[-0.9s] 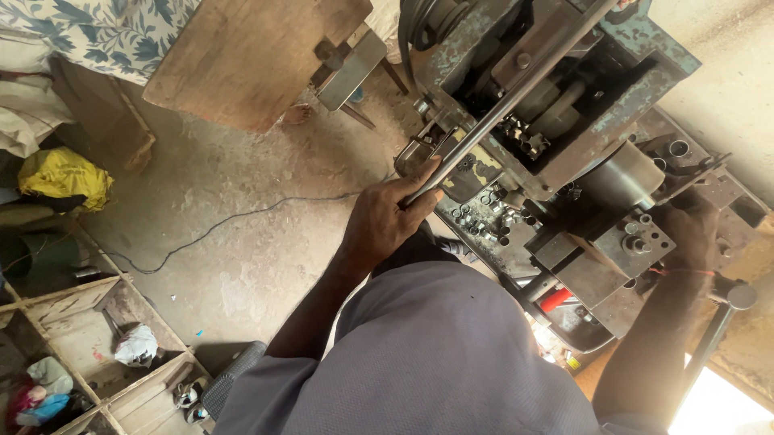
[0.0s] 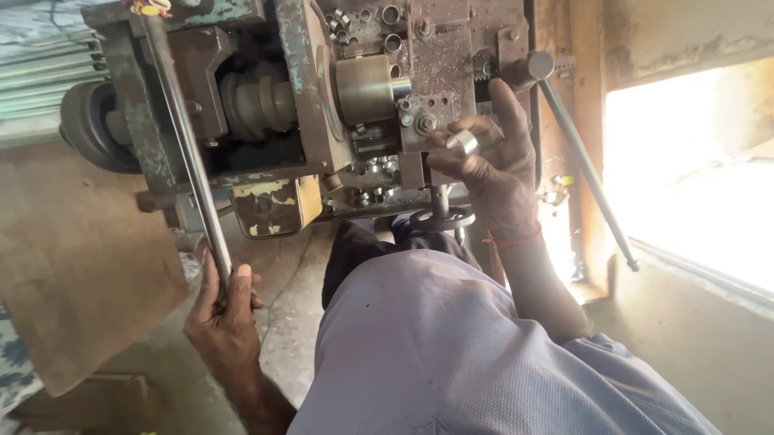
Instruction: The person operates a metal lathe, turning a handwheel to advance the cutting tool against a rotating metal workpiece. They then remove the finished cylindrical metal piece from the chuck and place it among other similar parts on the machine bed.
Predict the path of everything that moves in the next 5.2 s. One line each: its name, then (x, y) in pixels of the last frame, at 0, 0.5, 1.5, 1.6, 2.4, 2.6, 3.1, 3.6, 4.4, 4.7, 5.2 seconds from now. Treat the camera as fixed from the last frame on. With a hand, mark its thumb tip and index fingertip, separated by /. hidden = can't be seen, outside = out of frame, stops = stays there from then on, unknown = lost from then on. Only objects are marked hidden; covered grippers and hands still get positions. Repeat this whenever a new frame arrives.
small shiny metal ring: (463, 144) (472, 164) hidden hidden hidden hidden hidden hidden hidden hidden hidden
left hand: (244, 271)/(210, 245) (268, 244)/(241, 216) (266, 225)/(244, 188) (264, 226)/(242, 189) (266, 229)/(246, 194) (269, 223)/(248, 188) (265, 216)/(242, 183) (259, 218)/(237, 187) (265, 222)/(243, 191) (269, 225)/(248, 196) (260, 227)/(241, 194)
right hand: (465, 163)/(497, 85) (471, 191)/(537, 99) (390, 237)/(388, 233) (392, 228)/(390, 217) (396, 165)/(419, 129) (411, 217)/(417, 208) (541, 85)/(529, 72) (502, 84)/(497, 72) (563, 5)/(544, 16) outside/(495, 27) (642, 75)/(590, 71)

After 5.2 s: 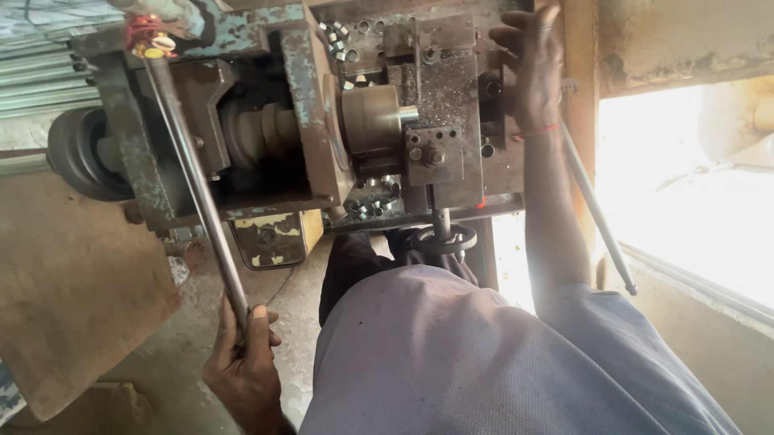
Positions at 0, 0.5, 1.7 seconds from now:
right hand: (559, 8)/(510, 17) (479, 86)/(482, 74) (494, 128)/(492, 118)

